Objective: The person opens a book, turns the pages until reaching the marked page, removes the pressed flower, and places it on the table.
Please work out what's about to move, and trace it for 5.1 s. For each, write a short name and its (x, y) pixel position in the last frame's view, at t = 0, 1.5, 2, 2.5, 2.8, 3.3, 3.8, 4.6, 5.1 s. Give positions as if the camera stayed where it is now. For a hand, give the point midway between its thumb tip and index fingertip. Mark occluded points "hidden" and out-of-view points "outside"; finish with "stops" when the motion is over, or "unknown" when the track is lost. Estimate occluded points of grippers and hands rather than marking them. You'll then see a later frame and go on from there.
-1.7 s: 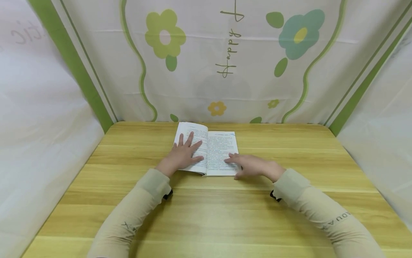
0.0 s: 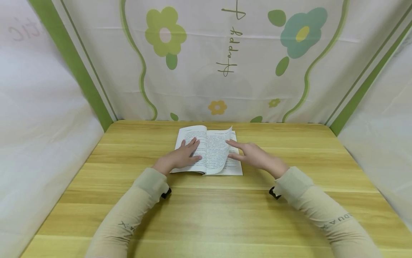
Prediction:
left hand: (200, 149) (204, 145) (202, 145) (199, 148) (200, 146) (202, 149) (201, 149) (200, 149) (199, 139)
right hand: (227, 150) (202, 170) (219, 169) (230, 171) (232, 170) (237, 169) (237, 160) (218, 150) (206, 161)

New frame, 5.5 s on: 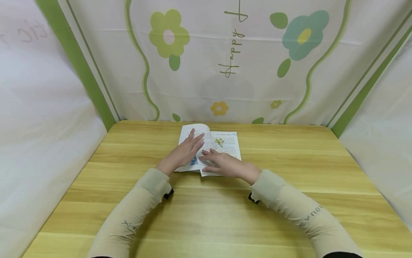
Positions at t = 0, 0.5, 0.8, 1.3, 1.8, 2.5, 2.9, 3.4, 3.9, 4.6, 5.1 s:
yellow-green pressed flower: (220, 142) (220, 142) (220, 142) (220, 142) (219, 142) (218, 142) (217, 143) (220, 142) (230, 137) (254, 140) (262, 142)
left hand: (203, 138) (204, 144) (201, 146) (200, 148) stops
right hand: (201, 166) (203, 165) (211, 157) (224, 147) (222, 148) (223, 149) (224, 149) (226, 148) (237, 143) (258, 143) (270, 147)

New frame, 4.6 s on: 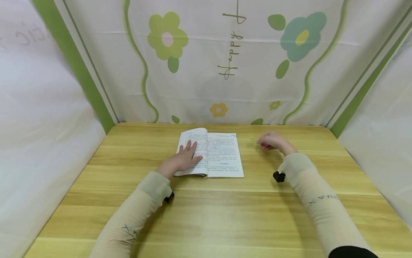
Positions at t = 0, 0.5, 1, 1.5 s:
yellow-green pressed flower: (253, 141) (262, 143) (267, 145) (266, 145)
right hand: (258, 144) (270, 148) (273, 150) (274, 149)

